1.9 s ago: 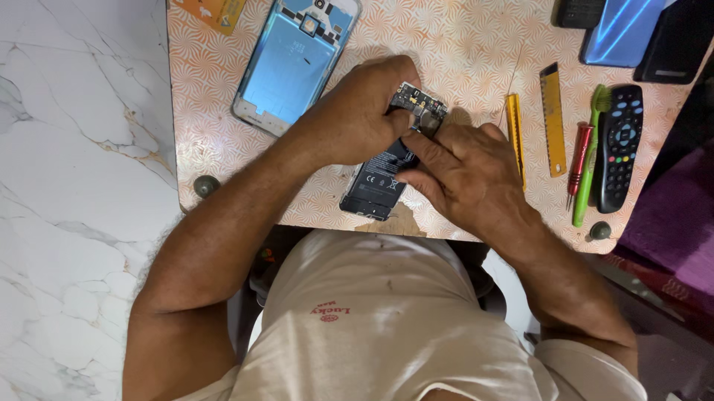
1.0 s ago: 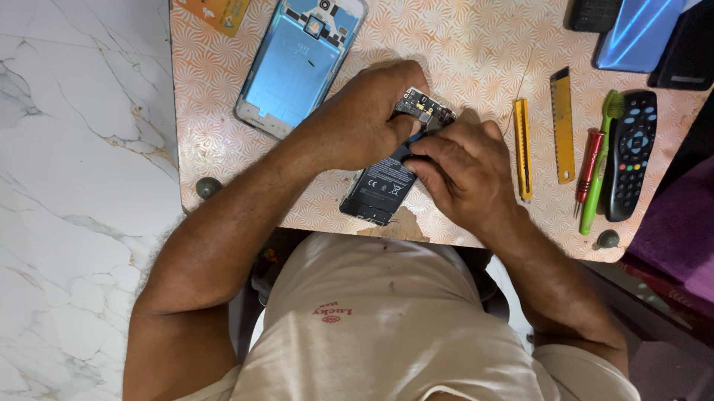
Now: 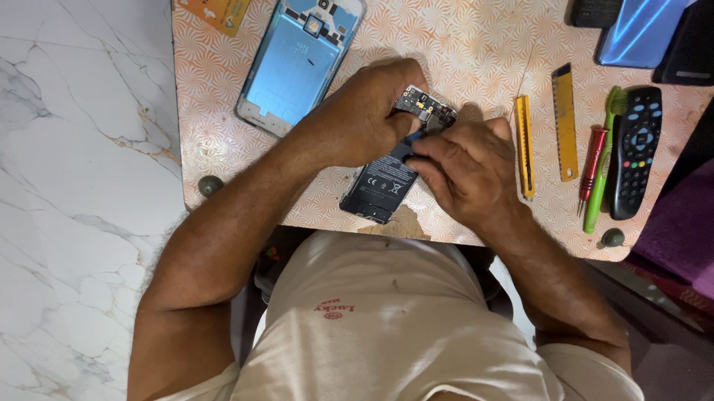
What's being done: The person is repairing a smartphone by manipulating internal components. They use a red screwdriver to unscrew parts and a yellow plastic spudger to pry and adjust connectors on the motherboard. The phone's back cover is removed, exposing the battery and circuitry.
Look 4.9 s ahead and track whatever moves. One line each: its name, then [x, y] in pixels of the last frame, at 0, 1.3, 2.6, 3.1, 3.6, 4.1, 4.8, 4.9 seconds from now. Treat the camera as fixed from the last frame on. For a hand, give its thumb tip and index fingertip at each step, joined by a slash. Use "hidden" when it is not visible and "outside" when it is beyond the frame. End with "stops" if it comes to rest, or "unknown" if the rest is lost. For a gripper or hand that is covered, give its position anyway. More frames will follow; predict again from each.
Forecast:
opened smartphone with exposed battery and circuit board: [397, 155] [403, 155] [414, 146] stops
left hand: [416, 119]/[425, 92] [422, 125]/[429, 93] [414, 166]/[423, 128] [410, 162]/[425, 131] [411, 157]/[422, 133] [411, 159]/[424, 130] [412, 160]/[417, 141] [413, 158]/[423, 137]
right hand: [405, 165]/[418, 143] [430, 141]/[435, 97] [437, 130]/[451, 89] stops

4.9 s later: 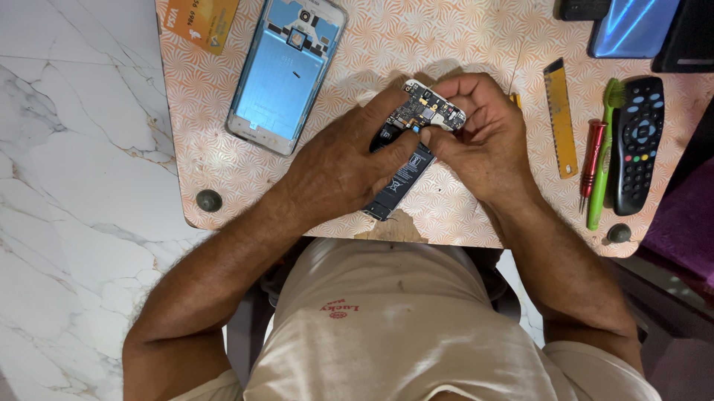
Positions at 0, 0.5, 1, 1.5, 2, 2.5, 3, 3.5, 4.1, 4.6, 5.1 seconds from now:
left hand: [403, 160]/[409, 139] [400, 152]/[387, 107] [403, 134]/[405, 78] [398, 134]/[401, 78] [398, 133]/[394, 82] [393, 136]/[395, 79] [398, 138]/[399, 79] [394, 139]/[400, 82] [396, 134]/[398, 82] [396, 139]/[401, 79] [394, 141]/[405, 87]
right hand: [424, 133]/[433, 91] [423, 134]/[433, 92] [418, 134]/[430, 91] [419, 134]/[425, 90] [413, 137]/[421, 93] [413, 137]/[424, 96] [411, 139]/[424, 98] [414, 140]/[425, 99] [413, 143]/[424, 94] [434, 133]/[427, 93] [422, 156]/[424, 94]

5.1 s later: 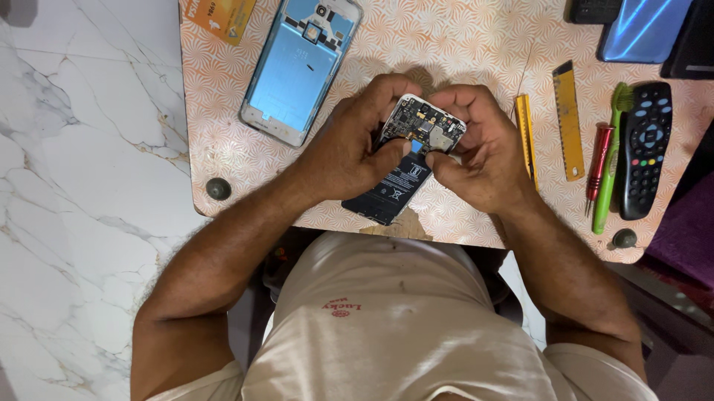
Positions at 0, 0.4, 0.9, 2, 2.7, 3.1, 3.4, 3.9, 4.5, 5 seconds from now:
left hand: [403, 144]/[417, 92] [384, 137]/[419, 77] [384, 128]/[422, 79] [408, 147]/[418, 99] [405, 146]/[419, 94] [404, 144]/[422, 100] [403, 143]/[421, 102] [417, 145]/[419, 109] [402, 140]/[419, 105] [396, 140]/[420, 105]
right hand: [429, 159]/[435, 100] [431, 145]/[434, 100] [441, 140]/[439, 100] [428, 138]/[432, 103] [430, 137]/[434, 101] [423, 144]/[431, 99] [422, 140]/[431, 98] [427, 138]/[432, 97] [430, 139]/[432, 97] [420, 151]/[431, 100]

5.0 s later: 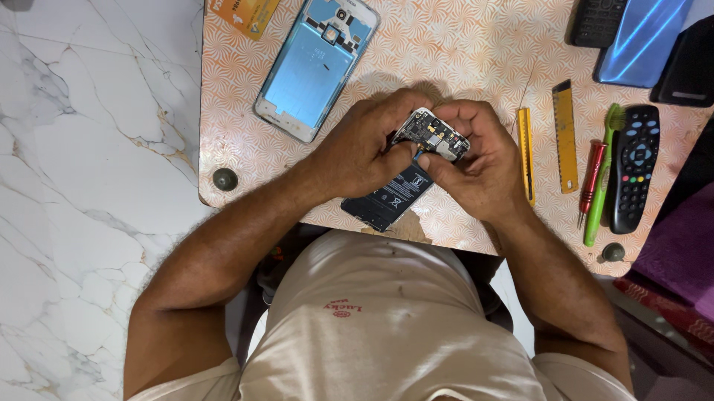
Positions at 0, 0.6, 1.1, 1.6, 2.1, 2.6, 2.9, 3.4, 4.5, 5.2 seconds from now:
left hand: [404, 146]/[429, 114] [413, 152]/[431, 112] [414, 151]/[431, 114] [417, 153]/[433, 110] [420, 153]/[433, 112] [418, 153]/[432, 114] [423, 154]/[432, 115] [419, 157]/[431, 112] stops
right hand: [424, 159]/[438, 111] [435, 148]/[440, 112] [431, 147]/[440, 111] [429, 146]/[438, 111] [430, 145]/[437, 112] [429, 146]/[436, 113] stops

